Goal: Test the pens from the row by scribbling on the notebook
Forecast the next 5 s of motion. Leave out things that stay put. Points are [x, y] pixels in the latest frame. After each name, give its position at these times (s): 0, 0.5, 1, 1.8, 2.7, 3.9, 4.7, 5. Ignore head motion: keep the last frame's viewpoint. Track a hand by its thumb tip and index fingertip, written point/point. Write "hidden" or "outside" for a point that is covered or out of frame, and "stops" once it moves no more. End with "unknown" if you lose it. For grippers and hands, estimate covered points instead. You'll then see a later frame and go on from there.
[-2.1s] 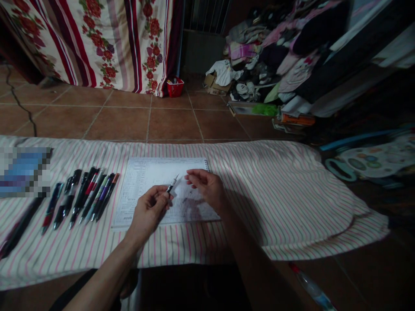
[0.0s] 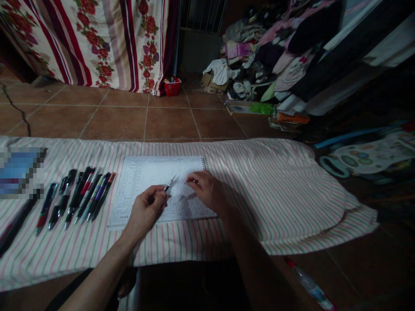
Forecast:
right hand: [188, 183]/[187, 184] [191, 177]/[190, 173] [191, 173]/[190, 169] [185, 174]/[186, 172] [184, 175]/[184, 173] [180, 178]/[182, 172] [183, 176]/[182, 167] [199, 174]/[196, 172]

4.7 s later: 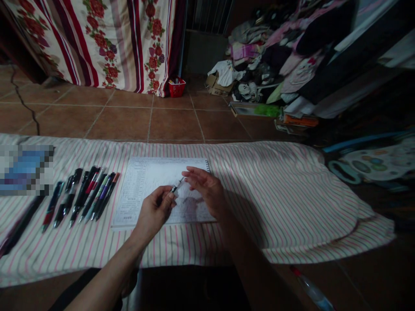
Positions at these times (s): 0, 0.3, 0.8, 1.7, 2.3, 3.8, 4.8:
small pen tip cone: hidden [199, 185] [196, 184] [195, 171] [190, 175] [185, 181] [184, 182]
right hand: [187, 178]/[186, 169] [203, 177]/[201, 174] [199, 187]/[193, 185] [198, 174]/[195, 170] [194, 175]/[192, 169] [187, 180]/[187, 178] [186, 181]/[186, 178]

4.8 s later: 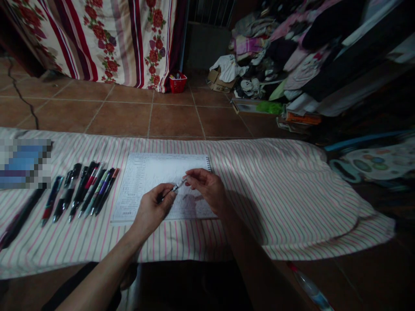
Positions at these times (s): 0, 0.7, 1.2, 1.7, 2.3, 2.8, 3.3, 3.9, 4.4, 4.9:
black and white pen: [175, 187] [175, 188] [175, 190] [176, 190] [178, 192] [180, 195] [179, 194] stops
small pen tip cone: [185, 178] [186, 179] [185, 183] [185, 185] [185, 187] hidden hidden hidden hidden hidden
right hand: [186, 178]/[186, 175] [187, 182]/[185, 176] [187, 183]/[185, 181] [187, 185]/[187, 185] [186, 183]/[191, 192] [186, 180]/[198, 199] [184, 180]/[192, 188] [188, 187]/[188, 188] [186, 183]/[194, 200] [184, 183]/[187, 187]

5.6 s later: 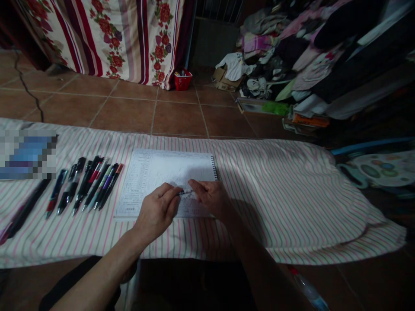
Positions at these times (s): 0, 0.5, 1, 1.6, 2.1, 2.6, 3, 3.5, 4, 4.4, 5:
black and white pen: [182, 193] [185, 194] [183, 188] [179, 197] [181, 198] [179, 196] [177, 196] [183, 197] [190, 193] [180, 195] [183, 199]
left hand: [178, 198]/[184, 192] [180, 204]/[195, 190] [178, 197]/[188, 185] [176, 202]/[182, 196] [175, 203]/[182, 196] [175, 200]/[182, 194] [173, 199]/[179, 195] [178, 205]/[186, 194] [177, 201]/[191, 190] [177, 200]/[184, 188] [177, 205]/[184, 196]
right hand: [189, 181]/[198, 201] [194, 177]/[205, 200] [199, 175]/[192, 182] [190, 194]/[190, 197] [187, 186]/[193, 206] [186, 187]/[188, 187] [188, 192]/[188, 192] [189, 185]/[200, 209] [195, 181]/[193, 194] [191, 192]/[189, 192] [192, 192]/[196, 209]

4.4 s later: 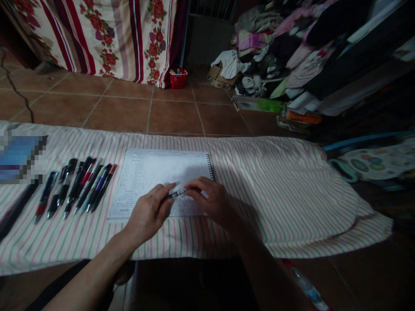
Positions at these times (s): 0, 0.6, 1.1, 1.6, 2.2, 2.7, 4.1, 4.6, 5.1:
black and white pen: [175, 194] [178, 198] [173, 190] [175, 197] [178, 192] [183, 189] [175, 180] [214, 161] [214, 146]
left hand: [172, 199]/[179, 187] [172, 204]/[180, 195] [167, 196]/[173, 191] [172, 201]/[180, 195] [174, 199]/[180, 189] [178, 195]/[183, 186] [171, 192]/[177, 181] [166, 184]/[174, 182] [175, 186]/[181, 176]
right hand: [187, 190]/[185, 191] [187, 190]/[192, 207] [188, 189]/[183, 180] [186, 192]/[185, 193] [188, 187]/[186, 189] [191, 182]/[189, 184] [182, 180]/[168, 171] [206, 154]/[207, 152] [211, 134]/[197, 140]

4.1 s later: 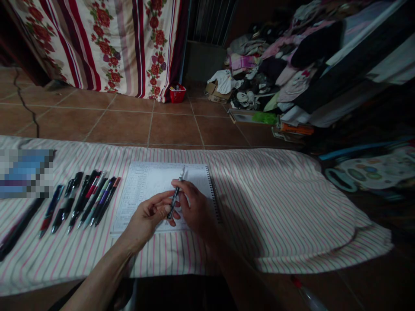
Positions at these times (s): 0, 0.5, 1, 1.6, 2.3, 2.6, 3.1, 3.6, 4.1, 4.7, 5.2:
black and white pen: [176, 194] [213, 174] [213, 160] [206, 166] [206, 166] [205, 166] [203, 164] [206, 166] [213, 166] [210, 167] [215, 167]
left hand: [174, 205]/[179, 194] [168, 197]/[175, 195] [176, 199]/[182, 189] stops
right hand: [184, 193]/[171, 184] [205, 168]/[206, 166] [209, 149]/[196, 154] [194, 162]/[192, 164] [193, 162]/[190, 165] [192, 163]/[190, 166] [192, 163]/[190, 167] [194, 161]/[192, 164] [201, 164]/[198, 168] [198, 167]/[196, 172] [202, 166]/[199, 169]

